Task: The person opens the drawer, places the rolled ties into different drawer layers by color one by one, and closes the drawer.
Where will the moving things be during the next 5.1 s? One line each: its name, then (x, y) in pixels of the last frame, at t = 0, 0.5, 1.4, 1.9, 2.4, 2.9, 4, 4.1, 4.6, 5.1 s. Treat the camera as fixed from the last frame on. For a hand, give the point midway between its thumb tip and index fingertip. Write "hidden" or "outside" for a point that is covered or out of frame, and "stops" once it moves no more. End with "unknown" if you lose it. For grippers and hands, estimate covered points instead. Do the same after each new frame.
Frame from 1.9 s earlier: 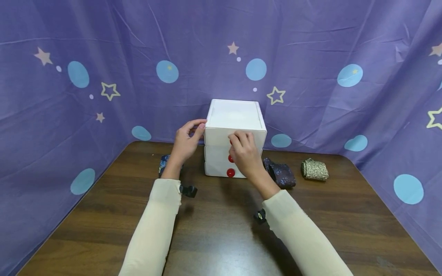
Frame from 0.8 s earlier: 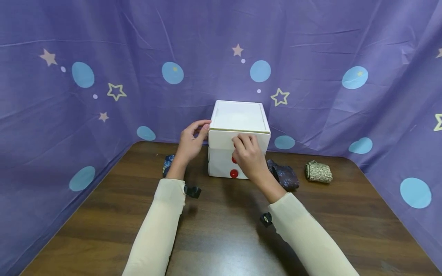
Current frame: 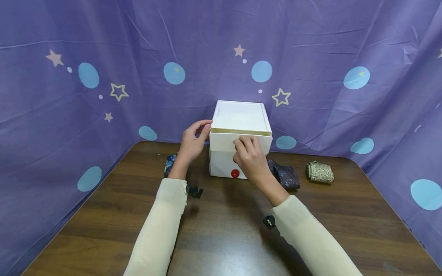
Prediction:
white top drawer with red knob: (240, 141) (241, 142) (241, 143) (240, 145) (240, 146) (240, 147) (240, 151) (240, 151) (239, 153) (239, 155)
right hand: (233, 145) (232, 147) (231, 151) (232, 153) (232, 156) (232, 158) (230, 164) (230, 165) (231, 168) (231, 170)

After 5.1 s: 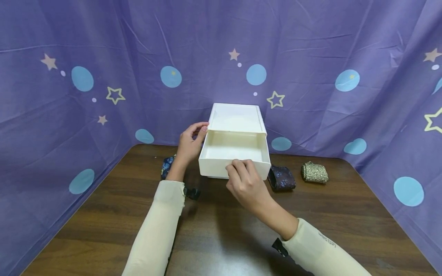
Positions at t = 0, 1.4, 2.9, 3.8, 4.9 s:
right hand: (227, 171) (227, 182) (268, 137) (297, 154) (305, 171)

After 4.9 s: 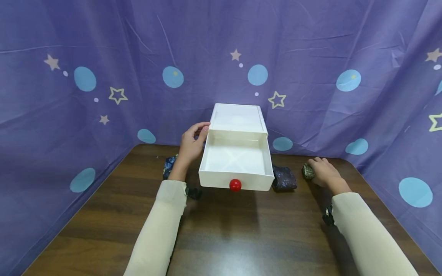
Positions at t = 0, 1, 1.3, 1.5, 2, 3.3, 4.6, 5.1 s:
green patterned rolled tie: (314, 172) (315, 169) (318, 165) (319, 160) (313, 146) (289, 128) (242, 145) (237, 150)
right hand: (306, 172) (305, 168) (308, 166) (310, 163) (305, 148) (281, 129) (236, 145) (233, 150)

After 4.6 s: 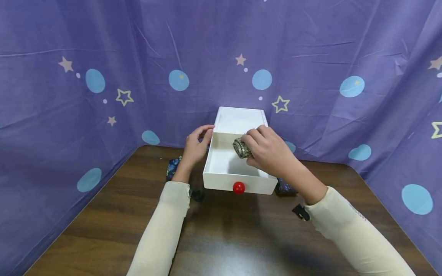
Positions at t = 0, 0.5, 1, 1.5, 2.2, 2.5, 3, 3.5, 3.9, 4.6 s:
green patterned rolled tie: (247, 148) (242, 152) (240, 157) stops
right hand: (240, 148) (237, 152) (233, 158) (231, 163) (230, 161) (228, 160) (223, 166) (220, 184) (223, 190) (227, 190)

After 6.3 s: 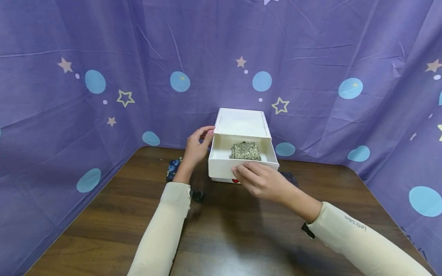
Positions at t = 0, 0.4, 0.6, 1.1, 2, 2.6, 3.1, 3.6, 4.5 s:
white top drawer with red knob: (243, 158) (243, 157) (243, 156) (243, 155) (242, 153) (243, 151) (242, 150) (242, 149) (242, 146)
right hand: (232, 173) (232, 170) (232, 169) (231, 166) (231, 160) (232, 156) (232, 154) (232, 151) (232, 147)

